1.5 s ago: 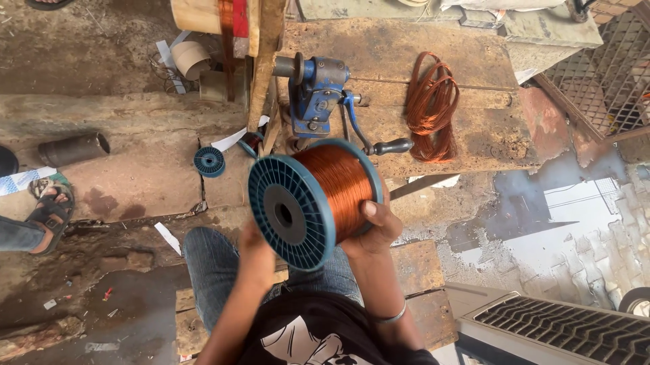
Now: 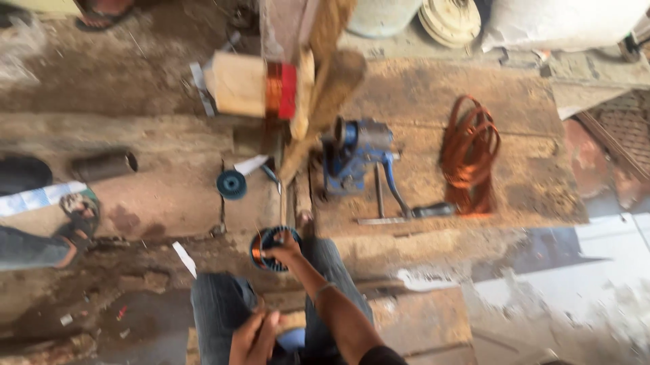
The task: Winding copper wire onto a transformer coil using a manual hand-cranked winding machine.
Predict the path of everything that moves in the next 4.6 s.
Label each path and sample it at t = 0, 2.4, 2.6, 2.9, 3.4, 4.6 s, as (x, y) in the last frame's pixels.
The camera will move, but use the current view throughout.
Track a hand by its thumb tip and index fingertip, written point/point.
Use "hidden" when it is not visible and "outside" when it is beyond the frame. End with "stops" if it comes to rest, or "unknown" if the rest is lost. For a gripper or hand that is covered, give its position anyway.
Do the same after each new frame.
large blue spool of copper wire: (273, 249) hidden (360, 352) (321, 348) (178, 334) (178, 334)

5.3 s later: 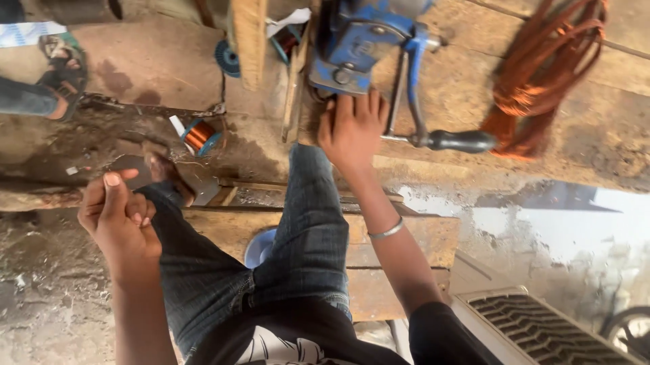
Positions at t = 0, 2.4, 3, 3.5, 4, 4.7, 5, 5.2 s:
thin copper wire strand: hidden hidden hidden hidden hidden (289, 163) (230, 199) (246, 192)
right hand: (335, 105)/(342, 94) (182, 182)/(173, 139) (355, 188)/(346, 198) (245, 89)/(261, 61) (381, 87)/(378, 86) (344, 156)/(341, 154) (215, 237)/(220, 207) (262, 202)/(269, 197)

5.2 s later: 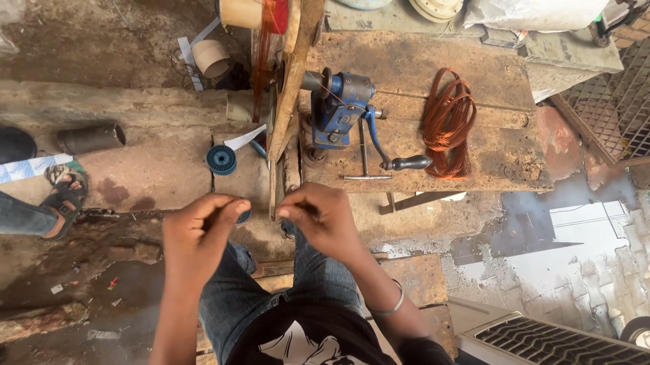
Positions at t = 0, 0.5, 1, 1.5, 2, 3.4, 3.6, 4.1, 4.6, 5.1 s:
thin copper wire strand: (264, 210) (272, 192) (279, 191) (289, 195) (291, 196) (306, 202) (306, 200) (296, 199) (296, 190) (298, 196)
left hand: (245, 207)/(248, 208) (275, 197)/(287, 212) (272, 201)/(271, 193) (276, 196)/(280, 188) (275, 196)/(281, 184) (297, 208)/(304, 194) (289, 203)/(292, 195) (274, 200)/(279, 193) (270, 199)/(281, 188) (280, 203)/(286, 192)
right hand: (277, 213)/(281, 209) (280, 194)/(277, 186) (291, 194)/(292, 192) (291, 201)/(296, 195) (296, 208)/(298, 200) (311, 193)/(311, 188) (317, 190)/(320, 179) (304, 206)/(299, 203) (306, 195)/(304, 198) (309, 194)/(304, 194)

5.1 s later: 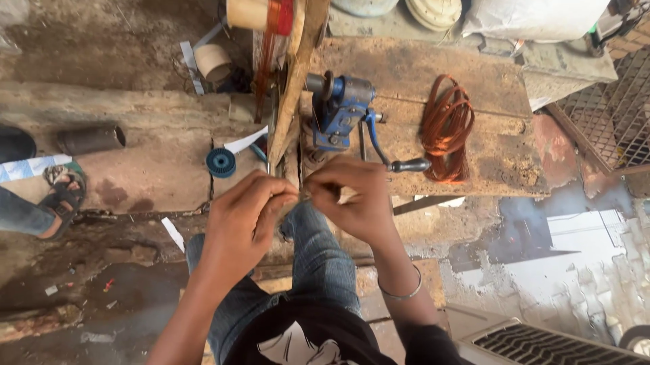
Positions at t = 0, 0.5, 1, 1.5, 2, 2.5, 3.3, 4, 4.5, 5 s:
blue crank handle with black grip: (390, 166) (390, 166) (390, 166) (390, 166) (390, 166) (390, 166) (390, 166) (390, 166) (404, 165) (405, 146)
wooden winding frame with copper coil: (286, 71) (286, 71) (286, 71) (286, 71) (286, 71) (284, 58) (284, 56) (287, 64) (284, 73) (280, 81)
thin copper wire strand: (302, 195) (300, 196) (302, 194) (249, 171) (255, 99) (252, 106) (250, 114) (246, 147) (243, 173) (251, 184)
left hand: (283, 201)/(289, 191) (277, 205)/(288, 193) (280, 203)/(286, 193) (238, 183)/(245, 177) (253, 132)/(268, 143) (246, 86)/(237, 111) (246, 142)/(253, 146) (265, 25)/(260, 39) (243, 193)/(257, 200) (251, 209)/(265, 218)
right hand: (312, 193)/(307, 193) (314, 194)/(308, 197) (316, 194)/(310, 200) (345, 157)/(349, 160) (311, 125)/(316, 124) outside outside outside (367, 149)/(375, 125) (378, 135)/(370, 123)

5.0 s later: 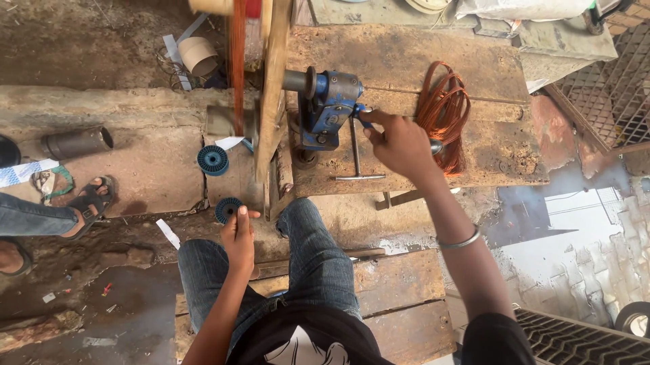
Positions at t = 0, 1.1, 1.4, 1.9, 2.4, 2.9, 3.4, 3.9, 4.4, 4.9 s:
blue crank handle with black grip: (398, 140) (405, 75) (389, 72) (372, 81) (360, 133) (377, 165) (416, 112) (383, 61) (360, 126) (384, 166)
wooden winding frame with copper coil: (264, 76) (279, 72) (277, 106) (274, 99) (271, 91) (277, 80) (272, 87) (271, 92) (273, 75) (278, 95)
left hand: (243, 208)/(258, 217) (246, 206)/(248, 231) (248, 206)/(247, 232) (244, 205)/(250, 229) (246, 205)/(252, 228) (248, 211)/(252, 234) stops
right hand: (370, 128)/(362, 116) (434, 20)/(418, 44) (400, 39)/(394, 48) (373, 94)/(367, 72) (358, 136)/(357, 132) (386, 165)/(381, 153) (424, 102)/(427, 89) (386, 55)/(385, 45) (359, 127)/(357, 125) (390, 158)/(387, 159)

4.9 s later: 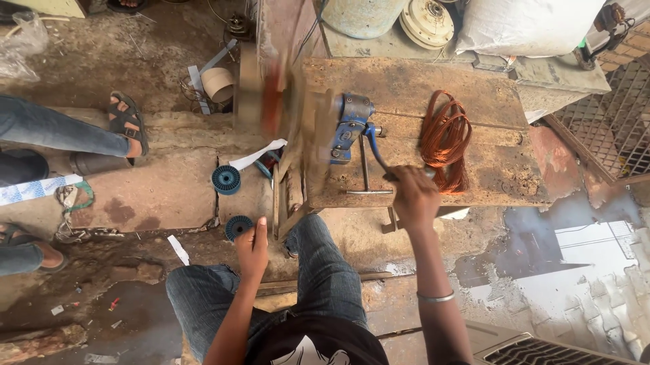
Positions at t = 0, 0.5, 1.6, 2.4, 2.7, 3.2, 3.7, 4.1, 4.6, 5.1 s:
blue crank handle with black grip: (390, 174) (408, 95) (380, 175) (389, 82) (374, 113) (376, 174) (410, 105) (377, 94) (368, 168) (415, 123)
wooden winding frame with copper coil: (292, 112) (285, 105) (287, 113) (286, 95) (287, 107) (283, 103) (289, 116) (287, 94) (288, 96) (292, 117)
right hand: (396, 169)/(393, 169) (416, 92)/(417, 82) (387, 174)/(384, 171) (396, 82)/(392, 70) (374, 114)/(366, 107) (382, 175)/(378, 170) (416, 98)/(418, 93) (377, 90)/(373, 88) (376, 170)/(370, 162) (418, 114)/(429, 96)

